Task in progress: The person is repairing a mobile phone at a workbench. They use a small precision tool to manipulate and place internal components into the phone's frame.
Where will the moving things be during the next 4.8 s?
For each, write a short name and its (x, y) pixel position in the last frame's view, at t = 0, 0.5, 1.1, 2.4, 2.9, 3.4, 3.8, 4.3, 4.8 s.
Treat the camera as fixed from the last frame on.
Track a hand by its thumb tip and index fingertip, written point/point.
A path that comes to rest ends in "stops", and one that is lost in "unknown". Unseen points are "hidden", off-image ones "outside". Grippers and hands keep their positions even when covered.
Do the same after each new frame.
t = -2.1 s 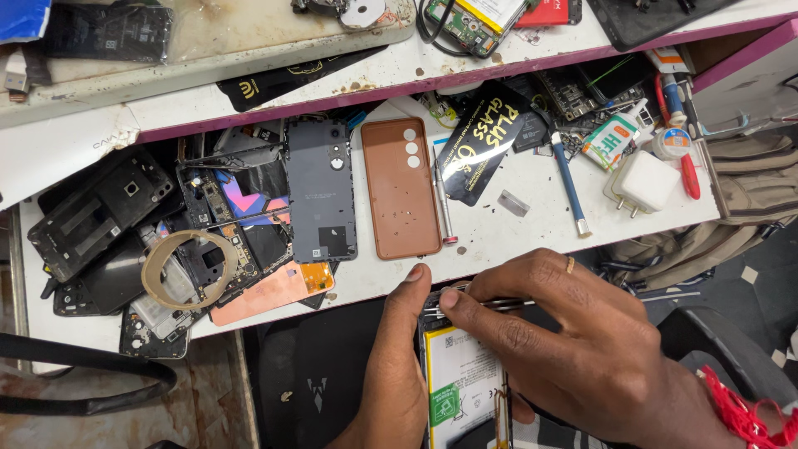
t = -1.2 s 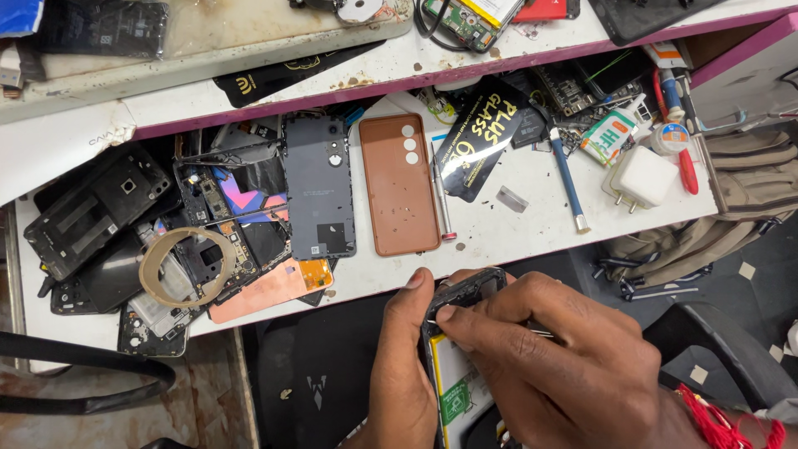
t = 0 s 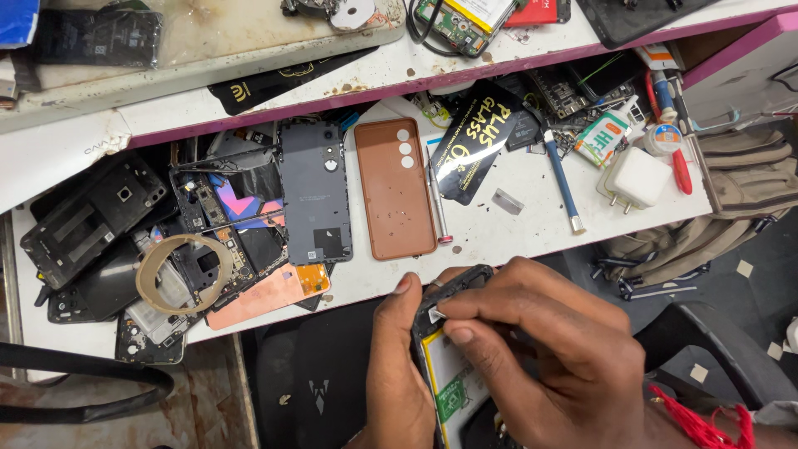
opened phone with exposed battery: (459, 377) (458, 379) (458, 380) (458, 383) (447, 381) (443, 377) (442, 376) (450, 377) (450, 383)
thin metal tweezers: hidden (504, 312) hidden (505, 298) (477, 290) (498, 280) (489, 292) (469, 291) (478, 330)
left hand: (401, 279)/(467, 280) (395, 271)/(485, 277) (401, 281)/(437, 247) (426, 270)/(513, 313) (407, 261)/(497, 305) (395, 259)/(490, 311) (393, 262)/(483, 299) (402, 266)/(492, 294) (413, 271)/(500, 356)
right hand: (454, 327)/(452, 305) (449, 327)/(444, 299) (456, 340)/(459, 317) (474, 330)/(452, 303) (478, 300)/(476, 274) (492, 300)/(489, 261) (468, 326)/(458, 296) (471, 323)/(451, 289) (482, 341)/(472, 334)

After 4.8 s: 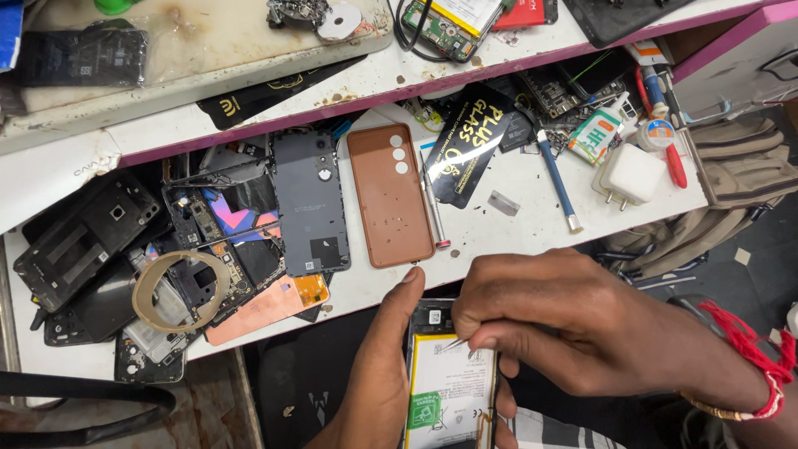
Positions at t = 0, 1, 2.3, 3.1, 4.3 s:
thin metal tweezers: (474, 335) (479, 302) (486, 304) (485, 303) (450, 307)
left hand: (408, 278)/(498, 359) (403, 279)/(492, 305) (403, 283)/(506, 336) (401, 283)/(499, 295) (390, 272)/(492, 298)
right hand: (477, 347)/(468, 341) (477, 323)/(457, 297) (465, 327)/(446, 302) (465, 332)/(456, 304) (459, 341)/(448, 297)

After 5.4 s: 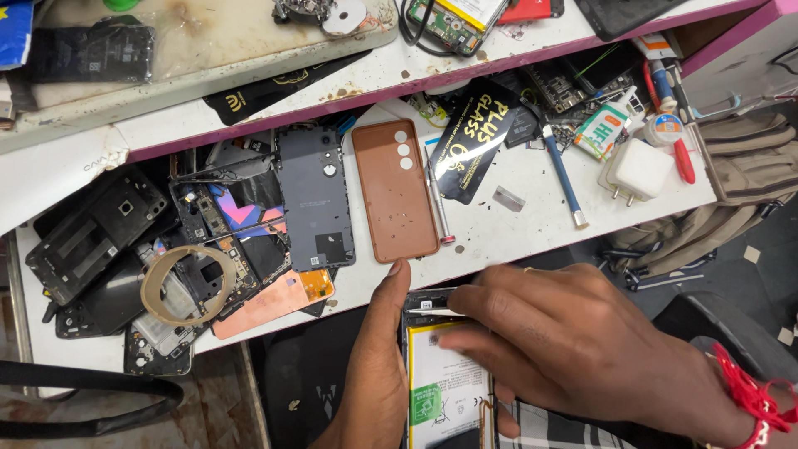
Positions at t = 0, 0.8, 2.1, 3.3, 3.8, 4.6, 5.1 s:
opened phone with exposed battery: (449, 382) (452, 384) (450, 381) (444, 378) (456, 397) (453, 390) (458, 407)
thin metal tweezers: (455, 313) (489, 281) (464, 295) (483, 292) (483, 313) (488, 306) (491, 317)
left hand: (393, 269)/(488, 284) (397, 269)/(491, 296) (391, 266)/(487, 305) (382, 262)/(489, 294) (408, 275)/(500, 326) (410, 269)/(504, 340) (436, 276)/(505, 358)
right hand: (456, 353)/(461, 308) (484, 318)/(464, 277) (471, 311)/(473, 279) (466, 315)/(444, 288) (501, 337)/(450, 311) (484, 331)/(442, 305) (490, 349)/(439, 321)

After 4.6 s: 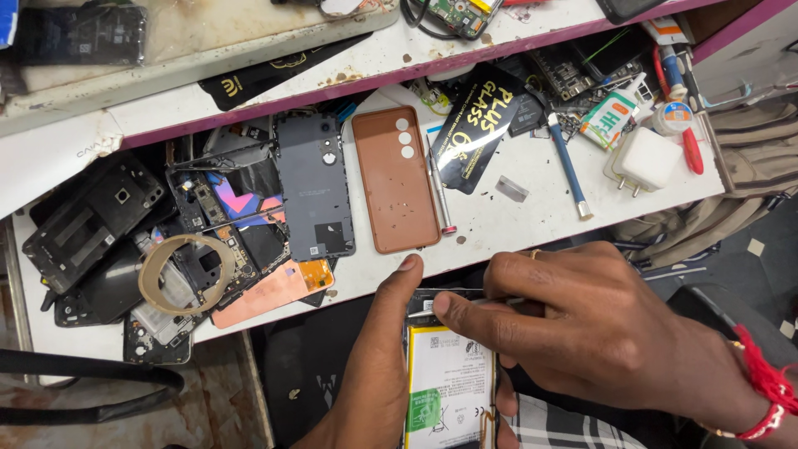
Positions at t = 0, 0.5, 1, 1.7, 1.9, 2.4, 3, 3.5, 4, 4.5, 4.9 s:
opened phone with exposed battery: (450, 387) (455, 404) (456, 399) (445, 390) (449, 391) (456, 403) (462, 409) (447, 395) (443, 384) (442, 377) (441, 369)
thin metal tweezers: (486, 302) (489, 313) (492, 311) (481, 298) (481, 302) (484, 312) (486, 318) (488, 305) (481, 295) (470, 300) (448, 303)
left hand: (407, 262)/(503, 336) (433, 270)/(504, 354) (434, 274)/(507, 354) (413, 263)/(515, 320) (417, 266)/(516, 327) (436, 276)/(508, 343) (444, 281)/(529, 343) (430, 271)/(502, 343) (412, 258)/(501, 327) (402, 257)/(497, 299) (387, 253)/(484, 296)
right hand: (482, 327)/(438, 301) (488, 346)/(435, 318) (492, 338)/(448, 326) (477, 332)/(442, 306) (476, 334)/(438, 305) (477, 348)/(454, 321) (483, 363)/(454, 331) (468, 335)/(452, 315) (475, 345)/(439, 296) (473, 331)/(423, 297) (445, 323)/(445, 287)

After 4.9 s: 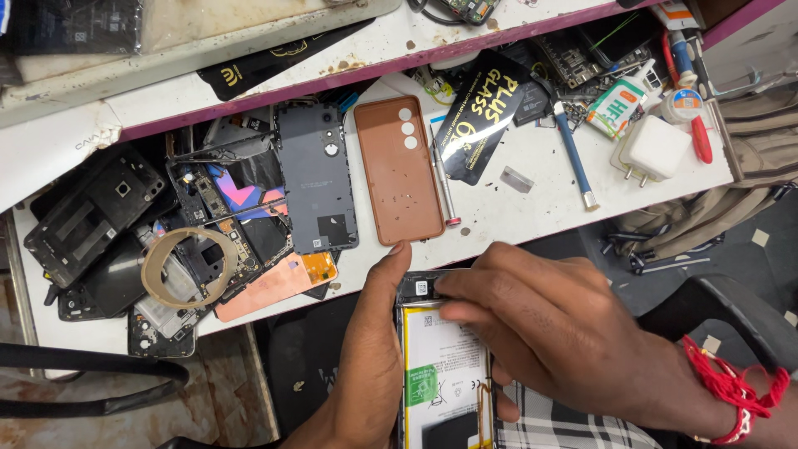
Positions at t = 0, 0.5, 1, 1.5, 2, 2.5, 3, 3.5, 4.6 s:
thin metal tweezers: (455, 301) (457, 304) (460, 308) (463, 306) (457, 322) (450, 341) hidden hidden hidden
left hand: (392, 248)/(491, 293) (390, 251)/(498, 289) (392, 249)/(493, 287) (390, 241)/(506, 293) (384, 247)/(495, 293) (387, 246)/(453, 246) (385, 244)/(493, 292) (395, 240)/(514, 297) (386, 235)/(498, 289)
right hand: (452, 320)/(452, 284) (483, 321)/(453, 276) (476, 333)/(453, 301) (479, 336)/(462, 288) (455, 310)/(459, 276) (458, 360)/(446, 321) (507, 258)/(490, 247) (612, 146)/(600, 145) (552, 189)/(540, 155)

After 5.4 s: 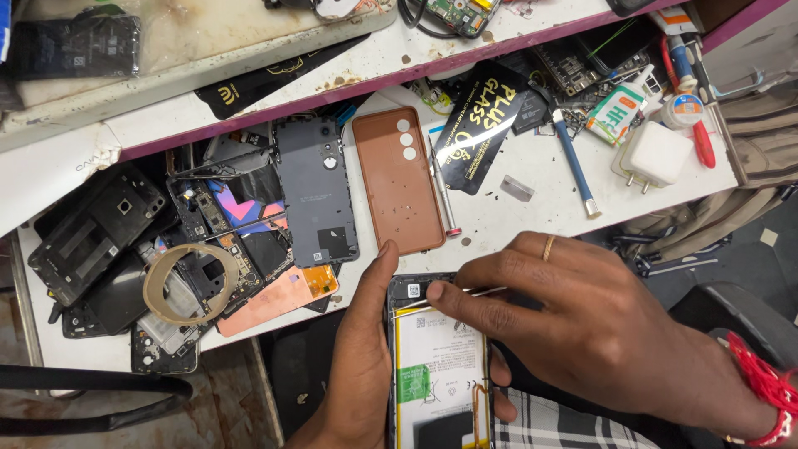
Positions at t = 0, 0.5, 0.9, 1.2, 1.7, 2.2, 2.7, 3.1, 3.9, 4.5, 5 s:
opened phone with exposed battery: (440, 368) (444, 379) (439, 377) (445, 385) (442, 380) (441, 378) (447, 385) (441, 376) (453, 391) (454, 405) (441, 389)
thin metal tweezers: (478, 293) (471, 303) (464, 299) (465, 311) (463, 303) (468, 297) (467, 313) (469, 296) (470, 311) (470, 332) (458, 316)
left hand: (379, 253)/(493, 294) (394, 261)/(501, 302) (385, 255)/(487, 295) (399, 259)/(496, 301) (389, 257)/(494, 292) (385, 258)/(486, 296) (398, 257)/(503, 304) (388, 257)/(489, 298) (431, 270)/(505, 333) (446, 285)/(507, 336) (428, 276)/(501, 357)
right hand: (477, 326)/(435, 289) (483, 357)/(434, 293) (484, 360)/(429, 290) (485, 354)/(426, 299) (481, 354)/(428, 290) (484, 315)/(427, 286) (479, 353)/(430, 305) (485, 327)/(425, 294) (487, 370)/(426, 315) (480, 384)/(431, 335) (471, 339)/(452, 303)

